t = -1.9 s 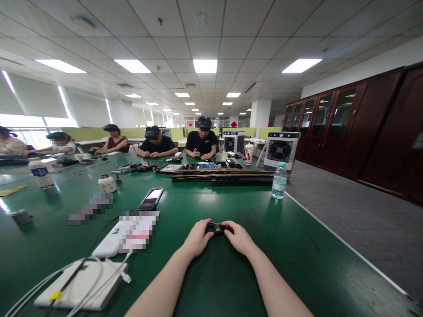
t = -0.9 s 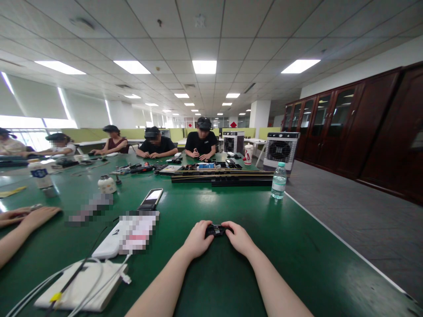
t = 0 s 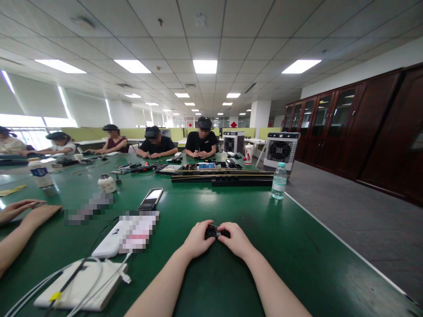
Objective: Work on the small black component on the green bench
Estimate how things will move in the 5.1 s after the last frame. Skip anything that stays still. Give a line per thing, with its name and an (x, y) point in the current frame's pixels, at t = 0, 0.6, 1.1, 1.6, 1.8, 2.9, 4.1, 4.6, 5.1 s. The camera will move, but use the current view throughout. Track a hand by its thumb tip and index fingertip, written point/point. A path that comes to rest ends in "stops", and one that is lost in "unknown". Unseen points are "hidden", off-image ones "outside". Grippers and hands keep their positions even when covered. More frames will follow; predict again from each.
tiny dark insert part: hidden hidden (220, 224) (223, 219) (225, 217) (230, 217) stops
right hand: (220, 238)/(216, 231) (220, 237)/(217, 232) (221, 229)/(219, 224) (223, 222)/(224, 218) (224, 220)/(225, 217) (231, 215)/(231, 214) stops

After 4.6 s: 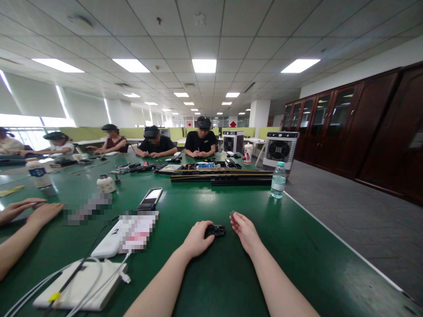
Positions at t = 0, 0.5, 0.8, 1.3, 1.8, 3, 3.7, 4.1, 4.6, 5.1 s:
tiny dark insert part: (231, 215) (229, 214) (222, 219) hidden hidden hidden hidden hidden hidden (221, 222)
right hand: (233, 213)/(232, 214) (230, 214)/(230, 212) (223, 221)/(222, 217) (221, 236)/(216, 231) (224, 235)/(220, 224) (226, 231)/(220, 224) (225, 227)/(220, 224) (220, 239)/(217, 231) (220, 237)/(217, 232) (222, 226)/(221, 222)

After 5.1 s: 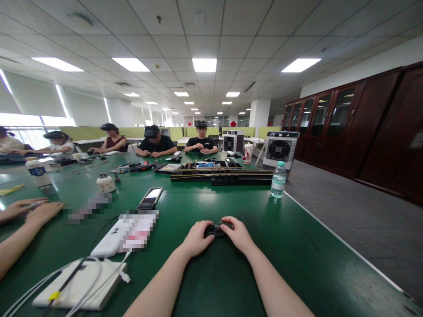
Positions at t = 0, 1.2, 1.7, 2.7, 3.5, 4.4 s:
tiny dark insert part: (221, 221) (232, 214) (233, 214) (221, 220) hidden hidden
right hand: (221, 225)/(221, 221) (232, 213)/(234, 211) (235, 212)/(235, 212) (222, 224)/(221, 218) (220, 237)/(216, 231) (223, 236)/(218, 227)

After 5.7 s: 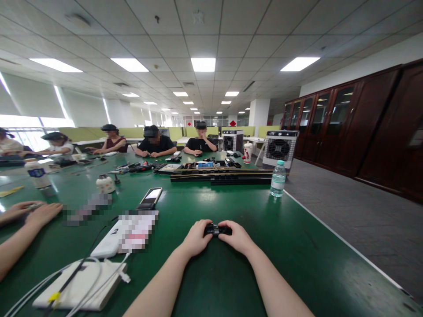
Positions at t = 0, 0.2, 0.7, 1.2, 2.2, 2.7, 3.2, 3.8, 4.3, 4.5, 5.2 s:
right hand: (221, 237)/(218, 226) (220, 238)/(217, 229) (219, 237)/(217, 232) (220, 229)/(219, 225) (225, 219)/(226, 214) (226, 218)/(227, 213) (227, 217)/(228, 213) (227, 217)/(228, 213) (228, 215)/(228, 213) stops

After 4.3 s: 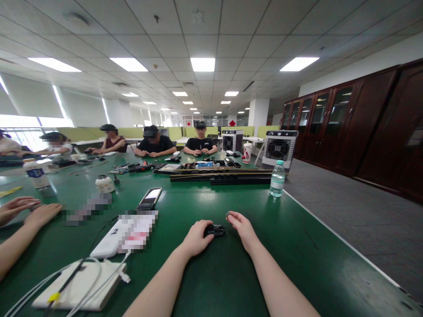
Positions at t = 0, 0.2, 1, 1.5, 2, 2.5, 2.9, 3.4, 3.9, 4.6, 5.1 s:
tiny dark insert part: (227, 216) (227, 216) (229, 215) (229, 214) (228, 214) (222, 218) (217, 225) hidden hidden hidden hidden
right hand: (227, 215)/(227, 213) (227, 215)/(227, 213) (230, 213)/(229, 212) (230, 213)/(230, 212) (229, 213)/(228, 212) (222, 221)/(222, 217) (219, 232)/(217, 227) (220, 237)/(216, 231) (223, 236)/(218, 226) stops

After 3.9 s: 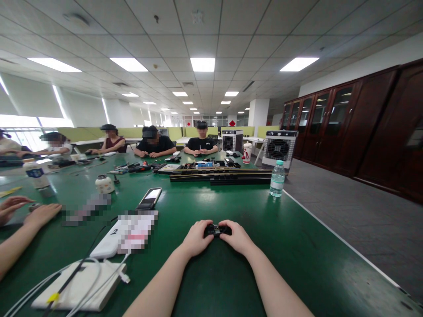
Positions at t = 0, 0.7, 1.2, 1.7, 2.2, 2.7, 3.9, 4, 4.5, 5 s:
right hand: (222, 236)/(218, 226) (222, 235)/(218, 226) (222, 234)/(218, 227) (223, 231)/(219, 223) (221, 234)/(217, 225) (221, 233)/(217, 226) (229, 215)/(229, 213) (230, 215)/(230, 212) (234, 212)/(234, 210) (235, 211)/(234, 212)

